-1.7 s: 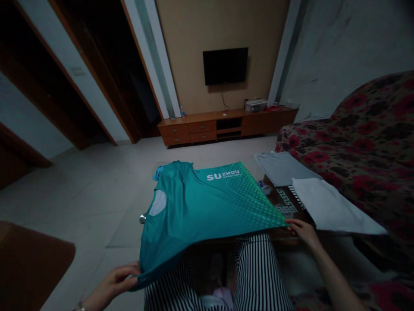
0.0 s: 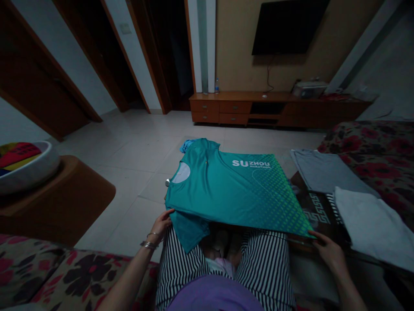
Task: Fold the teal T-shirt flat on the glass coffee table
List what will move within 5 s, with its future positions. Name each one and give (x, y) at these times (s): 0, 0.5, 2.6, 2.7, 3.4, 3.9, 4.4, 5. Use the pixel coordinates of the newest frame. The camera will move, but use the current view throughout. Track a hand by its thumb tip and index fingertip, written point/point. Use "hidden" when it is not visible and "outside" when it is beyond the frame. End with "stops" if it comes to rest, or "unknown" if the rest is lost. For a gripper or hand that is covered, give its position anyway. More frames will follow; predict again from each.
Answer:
left hand: (173, 221)/(174, 210) (177, 247)/(187, 239) (187, 133)/(186, 137) (190, 131)/(189, 135) (218, 167)/(220, 169) (217, 169)/(218, 170) (218, 169)/(220, 171) (218, 166)/(214, 166)
right hand: (314, 241)/(311, 233) (311, 240)/(307, 233) (315, 186)/(310, 185) (307, 179)/(302, 178) (287, 179)/(287, 179) (288, 177)/(288, 177) (286, 178)/(285, 175) (307, 177)/(305, 178)

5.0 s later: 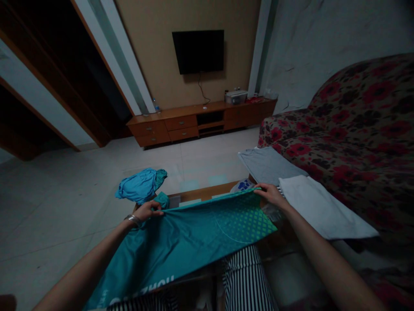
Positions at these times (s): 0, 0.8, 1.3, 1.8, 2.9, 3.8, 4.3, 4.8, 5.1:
teal T-shirt with white lettering: (191, 241) outside (201, 246) (201, 233) (202, 232) (191, 246) (177, 259) (158, 266) (159, 259)
left hand: (163, 213)/(159, 213) (79, 286)/(80, 280) (166, 228)/(161, 225) (175, 210)/(174, 208) (149, 210)/(141, 196) (98, 295)/(92, 291) (119, 297)/(124, 290) outside/(95, 307) outside
right hand: (255, 191)/(254, 191) (348, 274)/(333, 257) (254, 203)/(251, 201) (246, 181)/(245, 180) (228, 200)/(223, 196) unknown

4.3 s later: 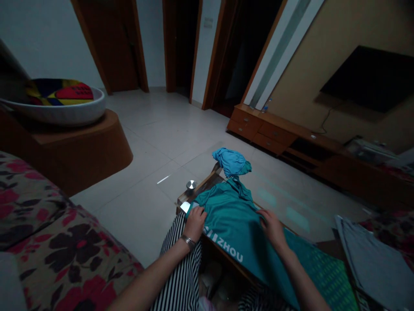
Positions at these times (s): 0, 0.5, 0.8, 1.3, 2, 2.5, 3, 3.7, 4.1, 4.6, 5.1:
teal T-shirt with white lettering: (259, 242) (249, 232) (253, 229) (251, 230) (261, 232) (251, 230) (254, 241) (253, 239) (249, 235) (253, 234) (268, 254)
left hand: (205, 218)/(208, 216) (194, 219)/(193, 207) (188, 219)/(188, 215) (186, 220)/(185, 220) (208, 208)/(213, 204) (222, 209)/(222, 197) (221, 207)/(221, 198) (223, 209)/(222, 197) (224, 208)/(224, 196) (226, 207)/(226, 196) (227, 209)/(226, 199)
right hand: (262, 219)/(256, 214) (206, 197)/(203, 197) (202, 199)/(198, 197) (196, 203)/(190, 200) (221, 181)/(220, 179) (242, 182)/(240, 180) (244, 191)/(240, 189) (280, 219)/(282, 218) (353, 310)/outside outside unknown

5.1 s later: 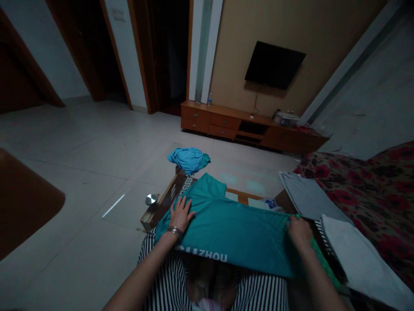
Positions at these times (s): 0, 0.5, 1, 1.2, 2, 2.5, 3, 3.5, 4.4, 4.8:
teal T-shirt with white lettering: (238, 232) (227, 225) (226, 228) (225, 227) (230, 230) (235, 232) (236, 232) stops
left hand: (193, 210)/(191, 201) (182, 197)/(181, 195) (183, 196)/(181, 194) (188, 191)/(183, 192) (184, 192)/(182, 190) (183, 192)/(182, 189) (183, 192)/(183, 190) (183, 192)/(183, 190) (182, 191)/(183, 189) (217, 216)/(216, 211)

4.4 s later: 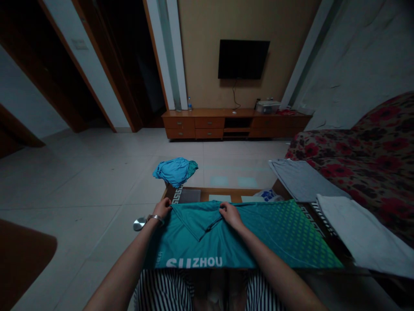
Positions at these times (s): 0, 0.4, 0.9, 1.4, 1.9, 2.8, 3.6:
teal T-shirt with white lettering: (230, 238) (231, 236) (230, 236) (228, 239) (238, 231) (234, 228) (234, 228)
left hand: (169, 208)/(170, 206) (208, 227)/(207, 222) (205, 234)/(209, 231) (169, 208)/(170, 206) (183, 224)/(188, 214) (195, 215)/(190, 204) (210, 212)/(208, 201)
right hand: (221, 211)/(219, 207) (219, 201)/(216, 197) (217, 202)/(215, 199) (216, 210)/(215, 200) (218, 222)/(213, 216) (202, 216)/(201, 205) (253, 209)/(251, 201)

